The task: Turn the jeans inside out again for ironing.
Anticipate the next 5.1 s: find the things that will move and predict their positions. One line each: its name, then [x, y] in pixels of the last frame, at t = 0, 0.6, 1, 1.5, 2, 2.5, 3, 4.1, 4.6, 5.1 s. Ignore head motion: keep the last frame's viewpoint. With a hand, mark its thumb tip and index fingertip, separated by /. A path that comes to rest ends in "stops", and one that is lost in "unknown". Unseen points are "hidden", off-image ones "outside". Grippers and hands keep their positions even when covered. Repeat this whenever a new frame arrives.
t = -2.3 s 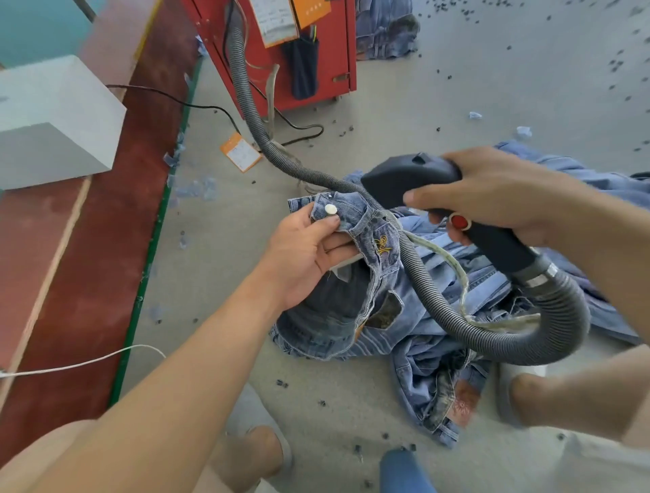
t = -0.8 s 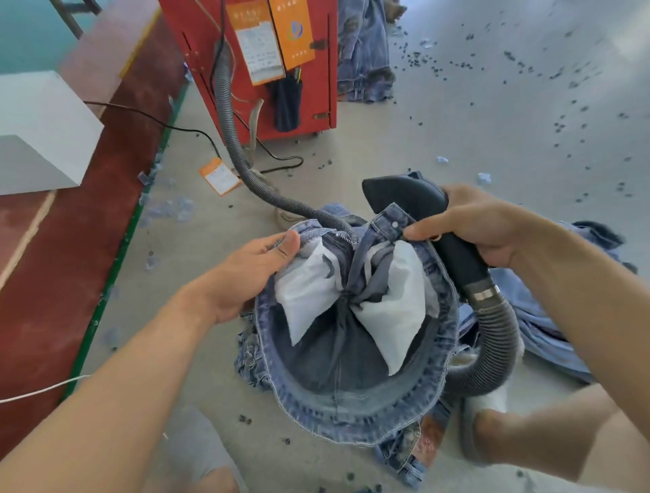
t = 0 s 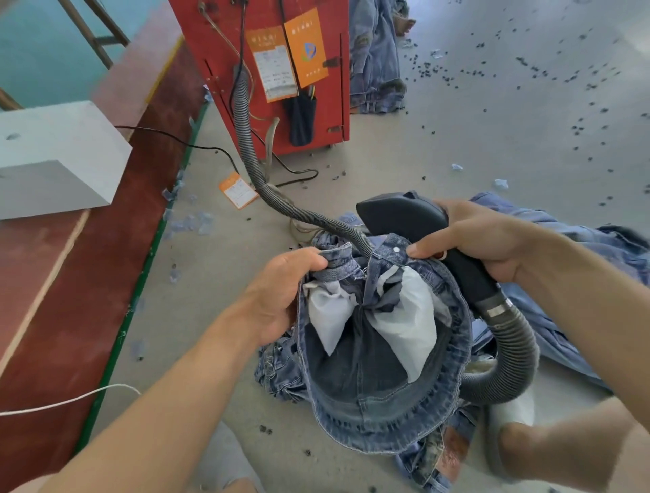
black handheld iron-like tool with hose: [421, 222] [448, 219] [444, 200] [440, 214] [448, 201] [426, 210] [438, 220] [446, 193] [422, 224] [438, 187]
blue jeans with camouflage trim: [381, 341] [380, 329] [371, 333] [379, 322] [378, 319] [381, 344] [373, 338] [363, 326] [365, 315] [372, 289]
left hand: [326, 264]/[341, 265] [332, 246]/[353, 245] [326, 251]/[348, 251] [319, 241]/[338, 236] [332, 251]/[338, 237] [380, 264]/[387, 270] [335, 244]/[354, 250] [338, 235]/[347, 239] [330, 220]/[346, 230] [381, 324]/[359, 297]
right hand: [411, 259]/[393, 232] [425, 240]/[429, 225] [412, 218]/[430, 227] [419, 247]/[431, 238] [423, 239]/[438, 234] [406, 255]/[415, 243] [422, 255]/[427, 242] [421, 215]/[426, 209] [409, 250]/[423, 241] [421, 213]/[430, 204]

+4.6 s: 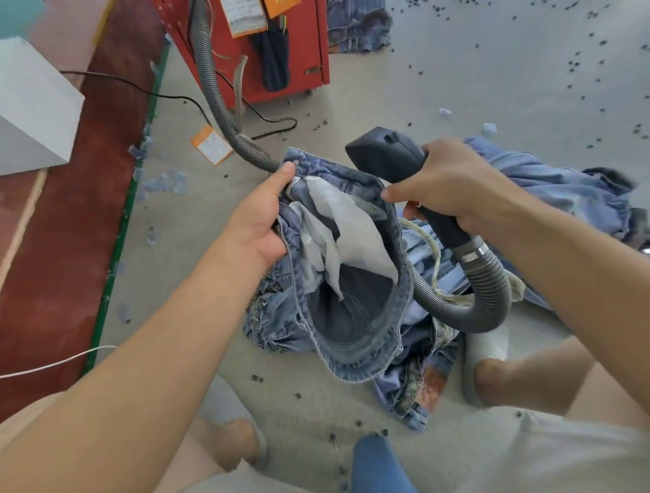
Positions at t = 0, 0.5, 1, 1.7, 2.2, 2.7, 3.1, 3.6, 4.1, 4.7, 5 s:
black handheld iron-like tool with hose: [401, 166] [418, 124] [451, 96] [399, 149] [409, 155] [415, 154] [395, 151] [390, 186] [390, 184] [394, 167] [395, 155]
blue jeans with camouflage trim: [343, 264] [349, 238] [336, 204] [318, 213] [315, 213] [316, 213] [319, 216] [316, 224] [316, 223] [316, 212] [315, 216]
left hand: [302, 165]/[321, 177] [359, 271]/[336, 246] [301, 249]/[315, 237] [305, 232]/[297, 245] [308, 230]/[295, 245] [305, 228]/[331, 213] [314, 247]/[338, 223] [306, 229]/[327, 198] [305, 230]/[331, 201] [345, 256]/[372, 252] [337, 245]/[349, 258]
right hand: [387, 195]/[402, 185] [400, 154]/[410, 144] [419, 104]/[440, 97] [377, 174]/[388, 156] [386, 178]/[396, 163] [393, 176]/[403, 169] [379, 178]/[383, 161] [370, 208]/[370, 192] [368, 207]/[373, 195] [343, 183]/[371, 200] [377, 195]/[384, 201]

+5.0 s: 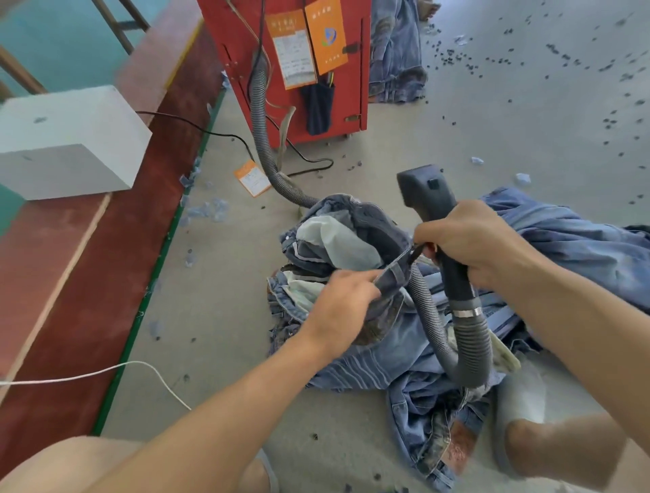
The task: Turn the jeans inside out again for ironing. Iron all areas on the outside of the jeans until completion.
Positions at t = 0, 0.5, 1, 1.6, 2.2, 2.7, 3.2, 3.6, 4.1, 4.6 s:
black handheld iron-like tool with hose: [437, 206] [461, 246] [492, 240] [466, 226] [447, 286] [402, 251] [369, 225] [437, 257] [433, 233] [429, 228]
blue jeans with camouflage trim: [350, 254] [354, 274] [377, 258] [365, 283] [365, 285] [469, 263] [600, 235] stops
blue jeans with camouflage trim: [366, 364] [366, 364] [366, 364] [366, 364] [366, 364] [366, 364] [396, 315] [394, 312] [522, 389] [399, 353]
left hand: [376, 287]/[385, 300] [352, 305]/[359, 299] [359, 286]/[369, 263] [351, 252]/[360, 269] [314, 294]/[312, 284] unknown
right hand: [417, 242]/[424, 248] [438, 279]/[452, 275] [453, 234]/[463, 253] [435, 260]/[452, 251] [445, 305]/[445, 274] unknown

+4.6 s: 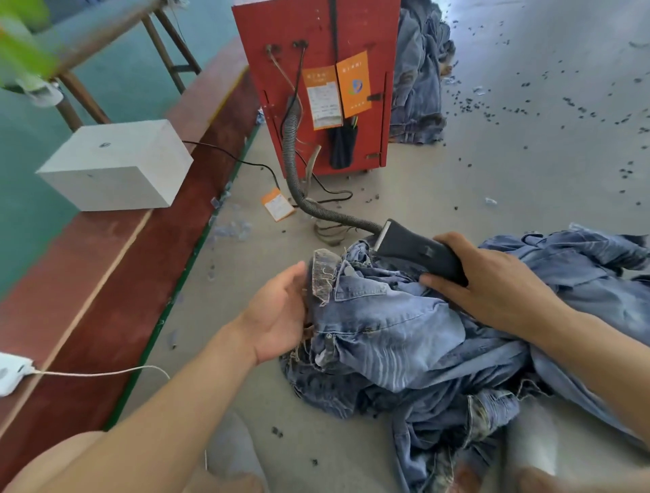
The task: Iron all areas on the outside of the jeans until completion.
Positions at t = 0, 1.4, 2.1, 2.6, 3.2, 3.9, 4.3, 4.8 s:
black handheld iron-like tool with hose: [432, 258] [393, 298] [391, 320] [394, 303] [412, 280] [406, 334] [404, 308] [409, 295]
blue jeans with camouflage trim: [381, 335] [366, 351] [365, 363] [367, 353] [371, 348] [361, 367] [370, 357] [376, 353]
left hand: [307, 266]/[339, 268] [323, 282]/[344, 285] [321, 282]/[340, 287] [328, 297]/[344, 293] [334, 301]/[351, 297] [324, 293]/[343, 294] [334, 292]/[357, 292] [351, 301]/[370, 300]
right hand: [424, 280]/[432, 245] [379, 311]/[404, 308] [380, 335]/[400, 323] [381, 314]/[404, 310] [395, 287]/[411, 286] [395, 347]/[417, 338] [392, 317]/[410, 316] [394, 300]/[413, 304]

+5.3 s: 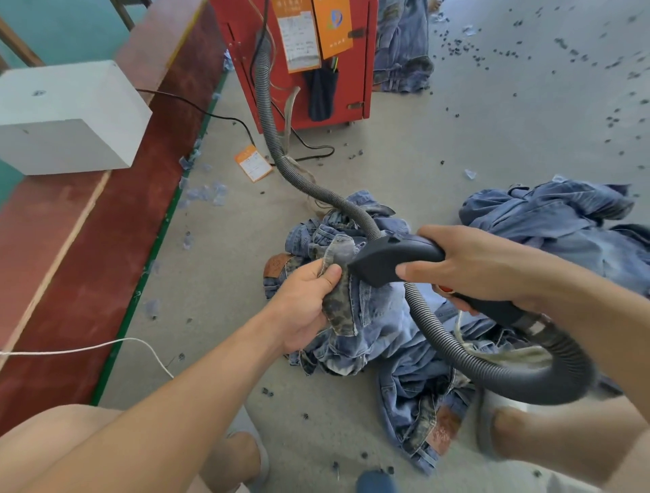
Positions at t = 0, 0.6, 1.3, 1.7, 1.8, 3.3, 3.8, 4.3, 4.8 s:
black handheld iron-like tool with hose: [411, 260] [412, 247] [425, 252] [425, 243] [417, 255] [410, 242] [423, 237] [388, 256] [390, 277]
blue jeans with camouflage trim: [366, 317] [369, 324] [363, 322] [363, 317] [364, 318] [362, 319] [366, 315] [357, 314] [350, 314]
left hand: [338, 269]/[360, 264] [343, 296]/[367, 272] [334, 294]/[356, 264] [331, 292]/[352, 263] [332, 293]/[355, 263] [335, 290]/[353, 264] [338, 286]/[356, 262] [325, 259]/[346, 256] [320, 247]/[338, 249]
right hand: [396, 267]/[410, 265] [395, 254]/[408, 252] [409, 260]/[420, 258] [409, 248]/[419, 250] [406, 262]/[415, 261] [395, 243]/[395, 247] [406, 238]/[407, 243] [372, 264]/[390, 263] [379, 287]/[391, 281]

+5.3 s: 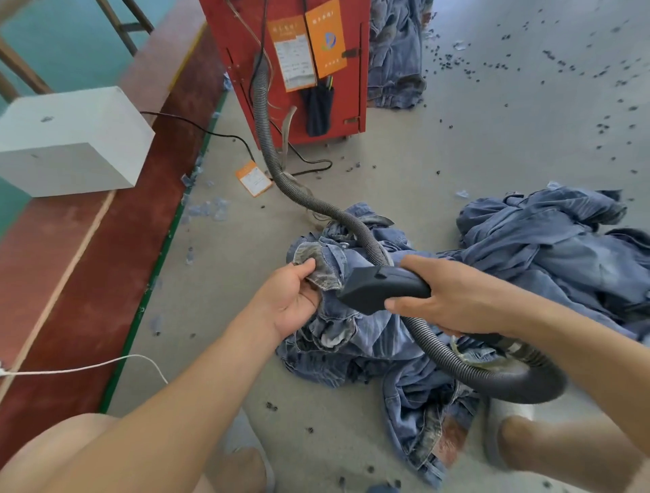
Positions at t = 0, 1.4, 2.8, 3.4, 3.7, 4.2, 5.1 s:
black handheld iron-like tool with hose: [398, 289] [406, 239] [417, 284] [435, 317] [436, 312] [422, 278] [420, 242]
blue jeans with camouflage trim: [350, 323] [356, 324] [361, 328] [375, 373] [369, 351] [376, 346] [364, 324]
left hand: [314, 265]/[326, 256] [342, 269]/[362, 279] [318, 292]/[350, 295] [377, 341]/[395, 367] [343, 321]/[366, 323] [338, 289]/[375, 302] [325, 262]/[361, 276]
right hand: [387, 300]/[401, 291] [387, 258]/[403, 272] [392, 305]/[401, 306] [412, 347]/[432, 333] [414, 335]/[438, 326] [406, 301]/[417, 281] [400, 258]/[422, 239]

